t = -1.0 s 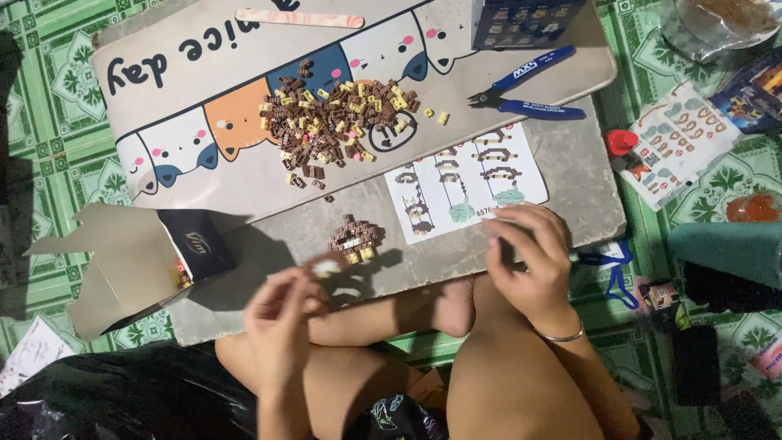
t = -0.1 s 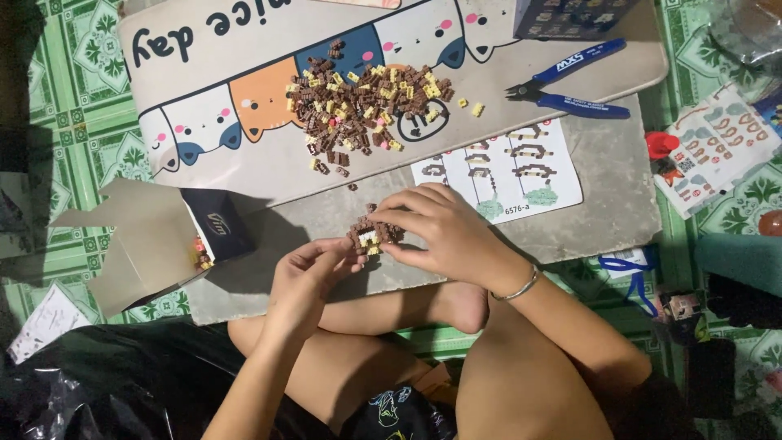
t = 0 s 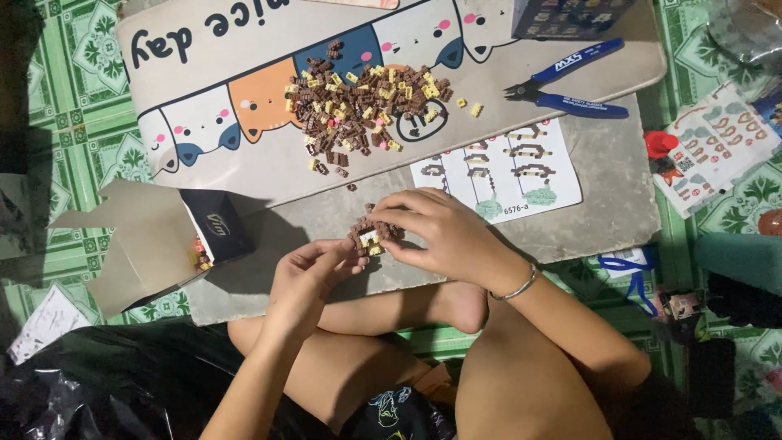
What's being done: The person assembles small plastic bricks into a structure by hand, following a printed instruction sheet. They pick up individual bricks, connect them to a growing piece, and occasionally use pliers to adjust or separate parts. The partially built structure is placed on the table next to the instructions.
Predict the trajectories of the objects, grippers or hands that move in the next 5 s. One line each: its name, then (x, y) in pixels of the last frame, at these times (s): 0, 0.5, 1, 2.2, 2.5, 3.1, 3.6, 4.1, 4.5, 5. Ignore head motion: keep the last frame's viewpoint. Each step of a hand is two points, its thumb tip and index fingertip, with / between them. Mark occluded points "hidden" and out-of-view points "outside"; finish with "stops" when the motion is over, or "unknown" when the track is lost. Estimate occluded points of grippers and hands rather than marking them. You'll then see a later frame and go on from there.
brown, yellow and white brick model: (375, 235) (374, 235) (376, 233) (376, 233) (378, 232) (403, 257) (453, 335) (451, 336) (445, 333) (406, 313)
left hand: (351, 244)/(354, 247) (356, 241)/(357, 251) (357, 239)/(358, 250) (350, 242)/(350, 222) (380, 260)/(360, 214) (402, 291)/(378, 240) (453, 375)/(416, 315) (456, 383)/(418, 311) (450, 377)/(422, 313) (402, 358)/(364, 317)
right hand: (385, 245)/(376, 220) (387, 245)/(380, 218) (390, 243)/(381, 216) (393, 243)/(382, 219) (395, 241)/(383, 217) (432, 264)/(417, 233) (485, 354)/(481, 307) (476, 351)/(481, 311) (471, 345)/(481, 317) (416, 361)/(428, 319)

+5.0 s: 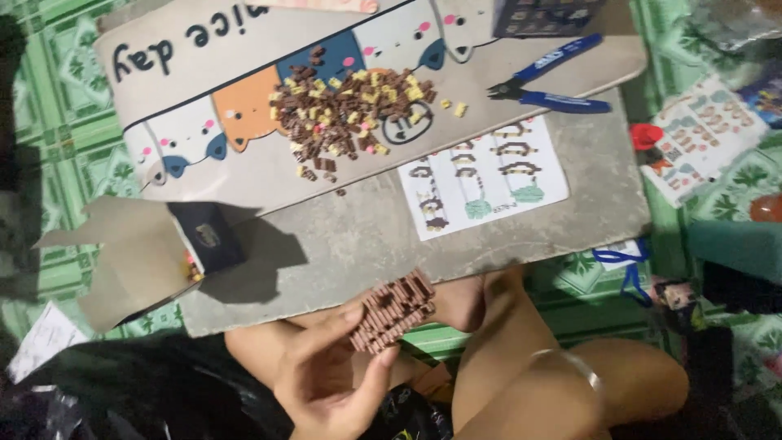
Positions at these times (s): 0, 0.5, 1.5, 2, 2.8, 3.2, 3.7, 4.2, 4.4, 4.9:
brown, yellow and white brick model: (393, 313) (445, 360) (461, 380) (460, 362) (466, 356) (456, 355) (482, 399) (480, 406) stops
left hand: (391, 358)/(350, 319) (433, 395)/(415, 332) (467, 412)/(443, 357) (465, 386)/(439, 338) (467, 382)/(442, 329) (455, 362)/(451, 303) (453, 409)/(459, 369) (455, 410)/(456, 377) (453, 411)/(456, 379) (449, 414)/(448, 381)
right hand: (406, 360)/(415, 318) (477, 400)/(458, 328) (491, 402)/(479, 354) (486, 385)/(476, 331) (486, 388)/(479, 329) (499, 418)/(478, 392) (495, 403)/(489, 376) (485, 410)/(480, 387) (480, 402)/(481, 378) (480, 404)/(477, 379)

